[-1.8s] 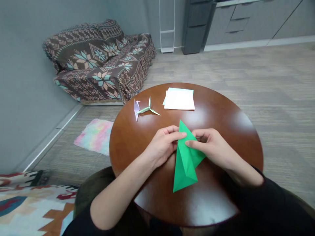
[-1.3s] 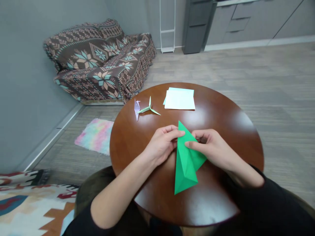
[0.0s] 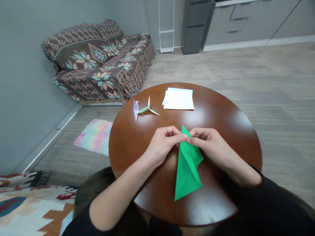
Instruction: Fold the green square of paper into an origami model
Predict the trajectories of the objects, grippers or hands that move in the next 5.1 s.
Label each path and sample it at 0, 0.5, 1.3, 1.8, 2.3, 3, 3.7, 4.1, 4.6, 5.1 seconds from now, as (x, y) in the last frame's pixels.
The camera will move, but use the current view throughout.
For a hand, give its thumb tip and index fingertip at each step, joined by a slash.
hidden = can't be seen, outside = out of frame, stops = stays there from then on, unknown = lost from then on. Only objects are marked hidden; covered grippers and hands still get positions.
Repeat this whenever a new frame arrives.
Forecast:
green origami paper: (188, 164) (184, 156) (183, 158) (184, 166) (189, 146) (181, 141) (176, 135) (173, 133) (173, 130) (175, 130)
left hand: (192, 136)/(183, 141) (185, 128)/(178, 134) (189, 131)/(181, 134) (176, 122)/(172, 126) (191, 131)/(182, 141) (172, 130)/(167, 133) (163, 128)/(161, 126) (162, 130)/(159, 120) (160, 126)/(157, 123) (157, 121)/(159, 120)
right hand: (185, 139)/(189, 144) (184, 146)/(187, 149) (183, 145)/(185, 147) (182, 152)/(186, 153) (189, 133)/(190, 137) (190, 131)/(190, 134) (190, 130)/(190, 123) (192, 133)/(193, 123) (194, 129)/(196, 125) (194, 129)/(196, 126)

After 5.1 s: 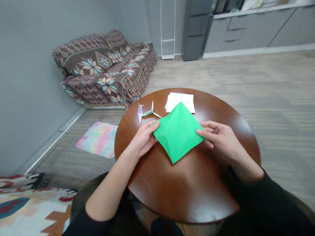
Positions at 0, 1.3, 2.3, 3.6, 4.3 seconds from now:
left hand: (162, 123)/(163, 122) (157, 120)/(159, 122) (166, 128)/(167, 126) (171, 132)/(167, 122) (171, 134)/(170, 129)
right hand: (196, 131)/(197, 128) (199, 132)/(199, 131) (193, 141)/(190, 131) (194, 138)/(195, 121) (195, 137)/(191, 130)

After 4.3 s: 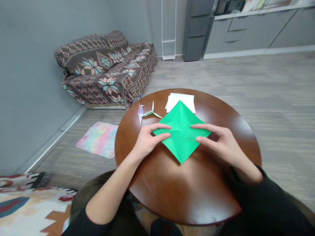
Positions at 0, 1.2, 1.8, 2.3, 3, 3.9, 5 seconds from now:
green origami paper: (181, 131) (182, 130) (180, 136) (181, 138) (183, 138) (182, 132) (180, 137)
left hand: (172, 135)/(170, 129) (169, 130)/(163, 116) (172, 133)/(167, 128) (175, 137)/(169, 129) (170, 130)/(170, 128) (170, 132)/(167, 125) (174, 134)/(164, 135)
right hand: (195, 138)/(192, 130) (197, 130)/(198, 123) (196, 131)/(200, 129) (192, 136)/(199, 133) (198, 129)/(202, 129) (197, 133)/(198, 125) (192, 134)/(199, 138)

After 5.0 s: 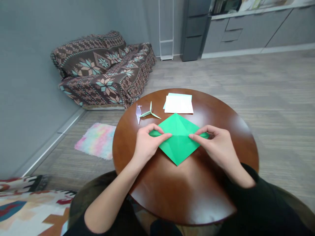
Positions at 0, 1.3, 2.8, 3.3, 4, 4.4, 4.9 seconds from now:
green origami paper: (177, 137) (179, 134) (174, 141) (179, 139) (176, 143) stops
left hand: (172, 134)/(162, 136) (174, 135)/(172, 121) (180, 144)/(174, 131) (179, 145)/(176, 127) (183, 152)/(180, 136) (183, 153)/(182, 136) (170, 130)/(175, 134)
right hand: (190, 134)/(196, 138) (191, 135)/(195, 139) (180, 150)/(179, 133) (187, 142)/(186, 133) (184, 147)/(181, 138) (184, 147)/(181, 139) (185, 142)/(184, 132)

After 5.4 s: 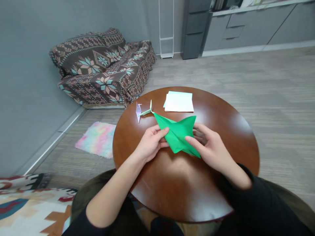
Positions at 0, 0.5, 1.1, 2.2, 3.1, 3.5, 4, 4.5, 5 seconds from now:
green origami paper: (179, 134) (175, 128) (178, 124) (178, 134) (181, 134) (179, 141) (182, 127) (188, 131) (186, 135)
left hand: (172, 128)/(173, 129) (167, 125)/(167, 120) (168, 127)/(161, 113) (170, 132)/(170, 133) (171, 138)/(177, 136) (168, 133)/(170, 130) (164, 131)/(166, 128) (170, 135)/(174, 124) (174, 137)/(171, 119)
right hand: (185, 139)/(183, 128) (185, 143)/(184, 123) (193, 135)/(192, 121) (188, 137)/(190, 132) (197, 130)/(195, 130) (196, 136)/(193, 137) (204, 126)/(218, 108) (198, 128)/(205, 117) (194, 134)/(202, 117)

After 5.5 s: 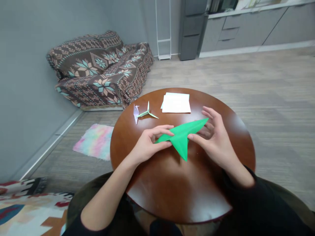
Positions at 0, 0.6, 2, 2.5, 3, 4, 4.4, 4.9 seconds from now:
green origami paper: (182, 136) (178, 133) (172, 129) (172, 131) (173, 131) (178, 135) (178, 129) (181, 133)
left hand: (173, 146)/(174, 137) (167, 133)/(169, 131) (161, 128)/(152, 112) (162, 130)/(153, 116) (159, 127)/(154, 123) (176, 138)/(177, 131) (166, 131)/(165, 126) (162, 137)/(170, 133)
right hand: (188, 135)/(201, 110) (195, 129)/(197, 123) (186, 145)/(177, 142) (185, 142)/(179, 136) (185, 140)/(181, 137) (188, 141)/(184, 130) (195, 135)/(195, 127) (199, 136)/(194, 131)

